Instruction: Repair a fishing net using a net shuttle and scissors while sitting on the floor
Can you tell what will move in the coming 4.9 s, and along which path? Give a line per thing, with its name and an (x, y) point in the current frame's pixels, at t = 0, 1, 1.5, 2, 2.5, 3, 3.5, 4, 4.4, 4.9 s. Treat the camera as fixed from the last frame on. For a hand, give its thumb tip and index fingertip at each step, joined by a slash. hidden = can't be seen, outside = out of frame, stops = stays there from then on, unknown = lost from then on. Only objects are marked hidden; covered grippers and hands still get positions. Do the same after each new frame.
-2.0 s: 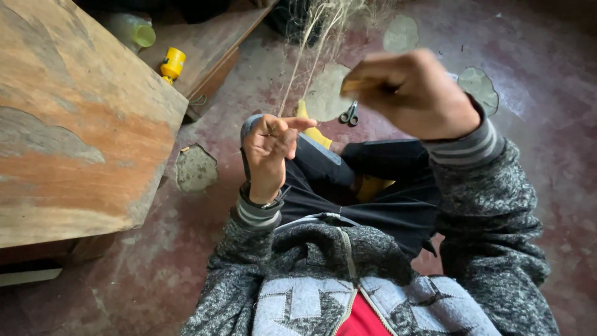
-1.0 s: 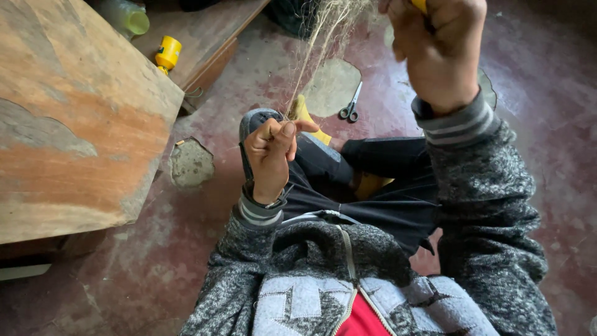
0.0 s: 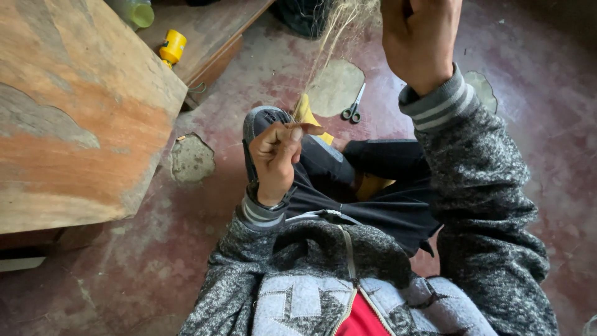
yellow net shuttle: hidden (388, 171) (366, 171) (369, 126) (367, 135) (367, 133) (367, 135) (378, 136) (381, 143) (364, 155)
fishing net with cords: (327, 39) (357, 32) (357, 31) (362, 35) (365, 38) (355, 38) (358, 37) (380, 36) stops
left hand: (297, 132)/(289, 157) (315, 118)/(313, 145) (318, 122)/(316, 147) (329, 124)/(319, 149) (332, 124)/(323, 149) (318, 123)/(310, 144) (327, 111)/(318, 81) (346, 104)/(352, 99) (344, 105)/(350, 103) (339, 106)/(345, 104)
right hand: outside/(418, 21) (367, 162)/(361, 157) (357, 166)/(347, 156) (356, 121)/(354, 98) (357, 129)/(354, 117) (357, 126)/(356, 111) (357, 124)/(359, 105) (369, 127)/(370, 108) (373, 131)/(373, 110) (366, 141)/(374, 111)

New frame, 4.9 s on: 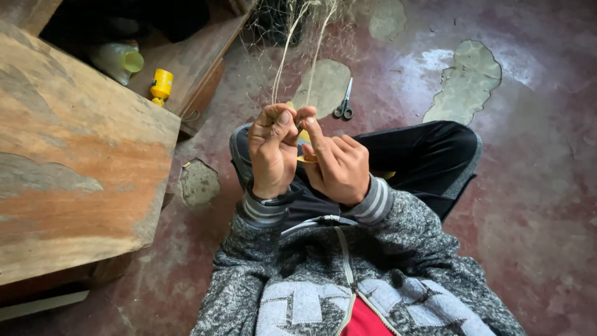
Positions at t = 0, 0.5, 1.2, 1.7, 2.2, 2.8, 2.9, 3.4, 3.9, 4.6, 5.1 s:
yellow net shuttle: (307, 160) (315, 194) (243, 234) (333, 125) (315, 102) (319, 111) (316, 112) (318, 115) (426, 105) (331, 111) (328, 123)
fishing net with cords: (303, 41) (298, 42) (306, 44) (294, 49) (291, 50) (291, 50) (292, 49) (295, 47) (287, 51) (275, 54) (270, 57)
left hand: (285, 115)/(291, 112) (295, 118)/(288, 109) (303, 123)/(299, 111) (287, 123)/(291, 110) (284, 120)/(288, 108) (280, 121)/(286, 111) (279, 122)/(285, 112) (285, 123)/(287, 109) (278, 124)/(284, 116) (268, 127)/(273, 123) (264, 126)/(272, 120)
right hand: (310, 146)/(303, 117) (327, 192)/(313, 191) (256, 234)/(260, 230) (346, 125)/(340, 121) (328, 99)/(318, 97) (312, 112)/(303, 112) (309, 114)/(305, 113) (303, 126)/(287, 120) (407, 98)/(414, 93) (320, 115)/(318, 110) (318, 128)/(318, 123)

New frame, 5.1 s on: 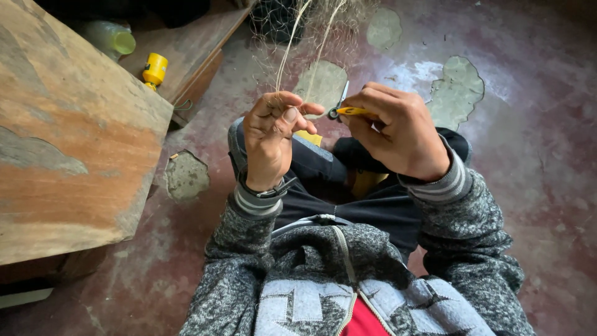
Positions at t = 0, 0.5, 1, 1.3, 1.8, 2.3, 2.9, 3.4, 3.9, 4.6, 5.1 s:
yellow net shuttle: (355, 112) (360, 134) (375, 114) (336, 92) (326, 89) (341, 71) (381, 83) (329, 89) (330, 88) (359, 90) (386, 110)
right hand: (345, 116)/(345, 111) (350, 138)/(347, 134) (358, 115)/(359, 107) (317, 106)/(315, 109) (312, 106)/(332, 112) (326, 91)/(329, 94) (363, 96)/(357, 96) (307, 110)/(309, 110) (322, 95)/(340, 102) (340, 108)/(341, 110) (377, 111)/(367, 113)

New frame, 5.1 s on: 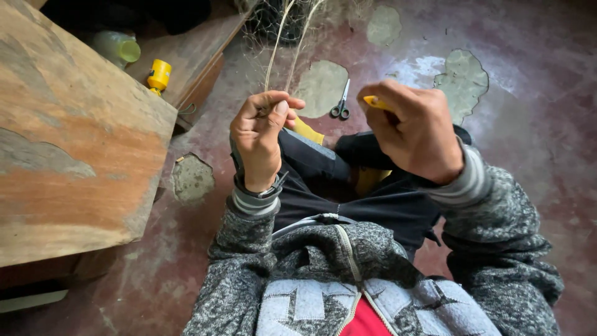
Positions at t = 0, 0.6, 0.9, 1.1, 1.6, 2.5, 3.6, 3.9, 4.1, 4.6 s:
yellow net shuttle: (376, 103) (354, 89) (337, 93) (316, 96) (319, 73) (365, 99) (331, 64) (333, 74) (346, 87) (369, 122)
fishing net with cords: (291, 41) (289, 38) (293, 35) (297, 35) (298, 40) (292, 40) (295, 29) stops
left hand: (281, 104)/(286, 99) (277, 97)/(282, 92) (281, 98)/(281, 92) (285, 99)/(284, 93) (290, 100)/(292, 93) (281, 99)/(283, 90) (283, 94)/(287, 89) (276, 93)/(281, 87) stops
right hand: (368, 104)/(357, 106) (353, 84)/(343, 76) (315, 106)/(308, 88) (299, 101)/(299, 95) (299, 90)/(307, 98) (350, 109)/(340, 96) (319, 82)/(325, 90) (330, 79)/(323, 72) (330, 96)/(321, 75) (351, 124)/(341, 121)

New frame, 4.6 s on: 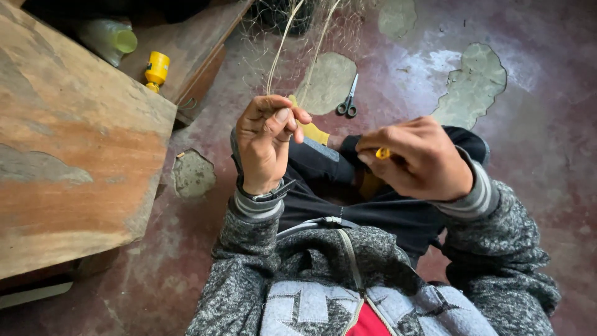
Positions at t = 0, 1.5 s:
yellow net shuttle: (383, 154) (429, 16)
right hand: (363, 154)/(353, 151) (394, 17)/(375, 22)

